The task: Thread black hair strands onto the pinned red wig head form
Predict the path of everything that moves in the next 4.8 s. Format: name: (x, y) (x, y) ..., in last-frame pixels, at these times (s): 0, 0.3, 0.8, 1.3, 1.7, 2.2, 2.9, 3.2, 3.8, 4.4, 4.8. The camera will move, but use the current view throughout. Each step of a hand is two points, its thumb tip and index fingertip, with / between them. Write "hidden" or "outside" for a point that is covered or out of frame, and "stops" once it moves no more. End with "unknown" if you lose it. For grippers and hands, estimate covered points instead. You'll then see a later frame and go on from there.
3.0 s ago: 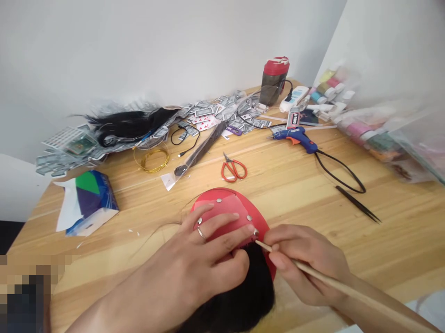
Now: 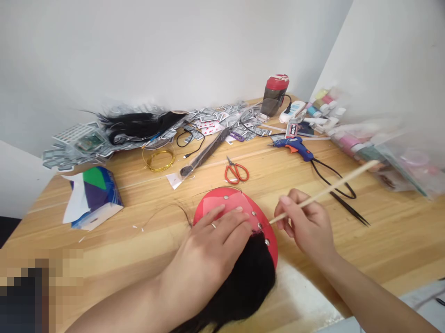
thin wooden stick: hidden hidden (299, 188) (286, 199) stops
red-handled scissors: (235, 171) (235, 171) (235, 171) (235, 171) (231, 171) (305, 216) (299, 307) (294, 303) (292, 299) (325, 292) (282, 199)
thin lock of black hair: (178, 207) (176, 223) (184, 224) (182, 214) (178, 220) (180, 218) (183, 218) (183, 217) (183, 217) (182, 218) (235, 213)
left hand: (245, 237)/(255, 233) (245, 235)/(253, 233) (247, 239)/(251, 236) (239, 235)/(250, 233) (236, 230)/(246, 236) (235, 232)/(252, 233) (242, 236)/(252, 236) (242, 239)/(251, 235) (240, 239)/(250, 233) (242, 236)/(248, 234) (231, 213)/(234, 216)
right hand: (280, 196)/(289, 220) (266, 199)/(280, 219) (275, 188)/(286, 204) (269, 183)/(274, 192) (229, 173)/(231, 166) (286, 193)/(284, 222) (279, 255)/(288, 327) (275, 250)/(279, 315) (276, 244)/(281, 309) (295, 241)/(308, 301) (280, 196)/(285, 201)

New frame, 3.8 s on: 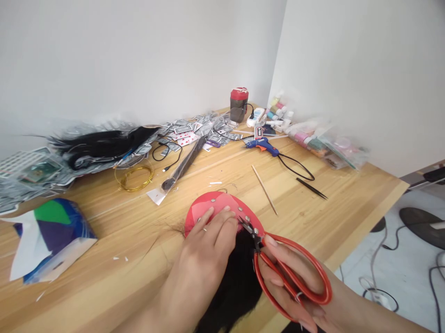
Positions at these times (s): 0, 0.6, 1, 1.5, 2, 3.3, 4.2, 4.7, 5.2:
red-handled scissors: (282, 268) (303, 254) (262, 192) (244, 196) stops
thin lock of black hair: (175, 228) (174, 229) (224, 212) (199, 210) (199, 205) (115, 222) (112, 225) (110, 227) (167, 212)
left hand: (232, 235)/(240, 228) (234, 231)/(239, 228) (220, 213)/(224, 215) (210, 194)/(205, 198) (200, 192)/(206, 183) (107, 188)/(108, 194) unknown
right hand: (263, 230)/(277, 285) (277, 223)/(296, 270) (260, 190)/(265, 194) (233, 182)/(230, 183) (208, 185)/(208, 194) (254, 203)/(243, 203) (302, 207)/(304, 224) (230, 297)/(209, 279) (266, 286)/(246, 292)

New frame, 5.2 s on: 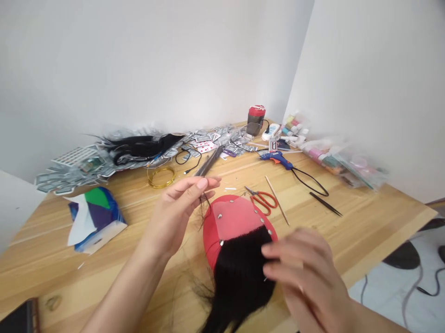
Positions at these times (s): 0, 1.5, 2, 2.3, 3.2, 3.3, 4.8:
red-handled scissors: (262, 200) (262, 200) (262, 200) (262, 200) (262, 200) (259, 198) (298, 217)
thin lock of black hair: (204, 199) hidden (222, 187) (225, 192) (239, 193) (240, 193) (245, 196)
right hand: (278, 272)/(262, 274) (237, 196)/(236, 204) (231, 195)/(230, 203) (234, 192)/(236, 201) (258, 196)/(264, 195) (258, 198)/(262, 199) (276, 218)/(305, 224)

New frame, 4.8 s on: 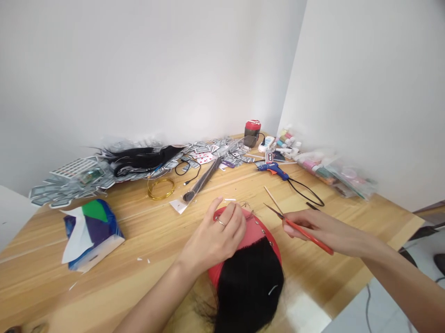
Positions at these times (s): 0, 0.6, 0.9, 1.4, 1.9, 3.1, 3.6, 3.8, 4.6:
red-handled scissors: (299, 228) (285, 230) (284, 229) (272, 199) (261, 207) stops
thin lock of black hair: (247, 207) (246, 207) (246, 207) (243, 203) (235, 200) (238, 204) (221, 192) (219, 193) (196, 199)
left hand: (236, 224)/(243, 216) (237, 225)/(243, 217) (236, 224)/(243, 217) (236, 225)/(243, 216) (237, 226)/(245, 216) (227, 210)/(239, 210) (223, 196)/(226, 202) (225, 196)/(224, 201) (172, 178)/(177, 178)
right hand: (278, 229)/(305, 235) (261, 229)/(294, 236) (263, 228)/(298, 235) (265, 201)/(281, 208) (245, 187)/(243, 192) (246, 188)/(238, 191) (224, 209)/(219, 174) (219, 211)/(212, 172) (210, 215)/(222, 229)

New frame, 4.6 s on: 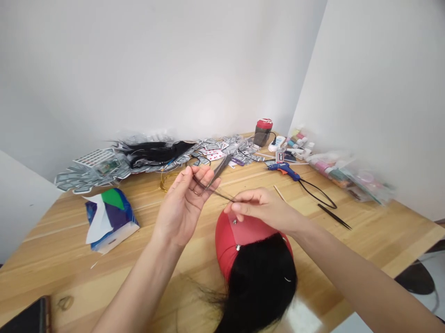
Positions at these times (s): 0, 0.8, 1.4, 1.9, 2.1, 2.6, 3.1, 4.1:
thin lock of black hair: (213, 191) (213, 180) (26, 143) (243, 193) (248, 196) (246, 199) stops
left hand: (189, 170)/(197, 170) (160, 165)/(161, 165) (72, 147)/(80, 154) (241, 198)/(241, 211) (243, 202)/(244, 214) (248, 206)/(246, 216) (242, 204)/(245, 213) (246, 198)/(243, 202)
right hand: (227, 207)/(238, 221) (259, 180)/(259, 189) (258, 184)/(261, 193) (246, 195)/(250, 206) (253, 193)/(254, 201) (247, 209)/(236, 201) (253, 200)/(249, 207) (248, 203)/(243, 202)

